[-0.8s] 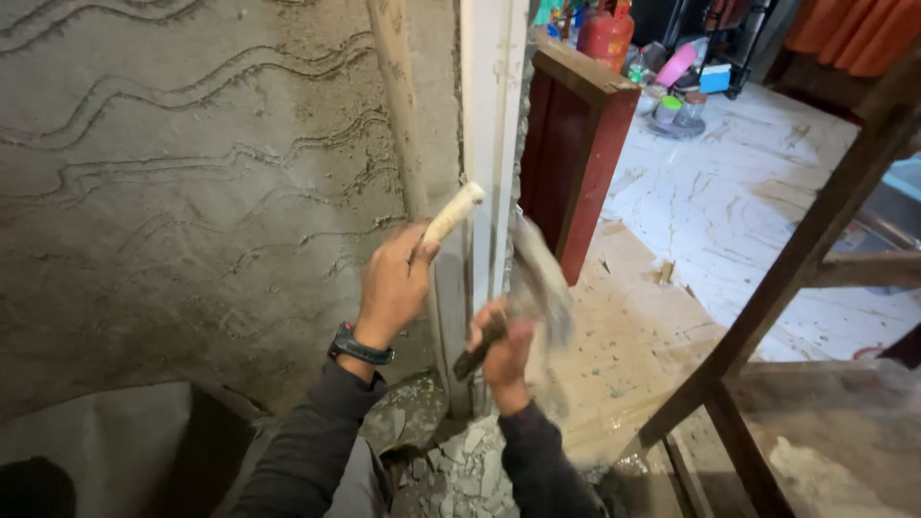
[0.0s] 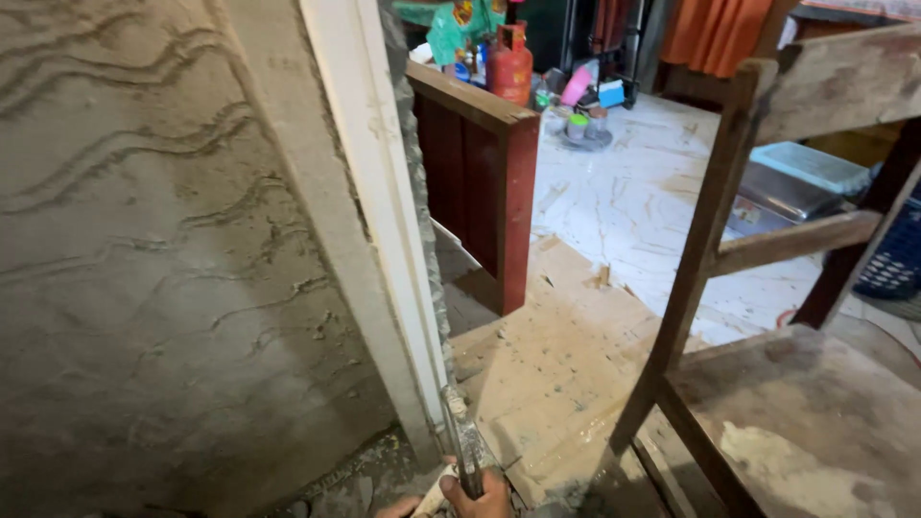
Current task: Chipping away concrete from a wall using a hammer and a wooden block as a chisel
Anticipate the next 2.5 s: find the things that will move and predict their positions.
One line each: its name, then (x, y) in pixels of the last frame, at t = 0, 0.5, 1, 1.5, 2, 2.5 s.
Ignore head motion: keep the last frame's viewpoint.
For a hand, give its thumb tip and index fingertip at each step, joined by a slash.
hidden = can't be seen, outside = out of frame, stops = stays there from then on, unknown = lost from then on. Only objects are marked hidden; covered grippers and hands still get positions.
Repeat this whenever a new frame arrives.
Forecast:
hammer with dark handle: (463, 443) (491, 453) (516, 484) (488, 476) (466, 458) (457, 430)
cream-handled chisel tool: (418, 437) (442, 508) (407, 435) (379, 315) (369, 298) (369, 301)
right hand: (445, 479)/(447, 467) (461, 488)/(462, 481) (500, 515)/(501, 504) outside (448, 506)/outside (464, 465)/(435, 482)

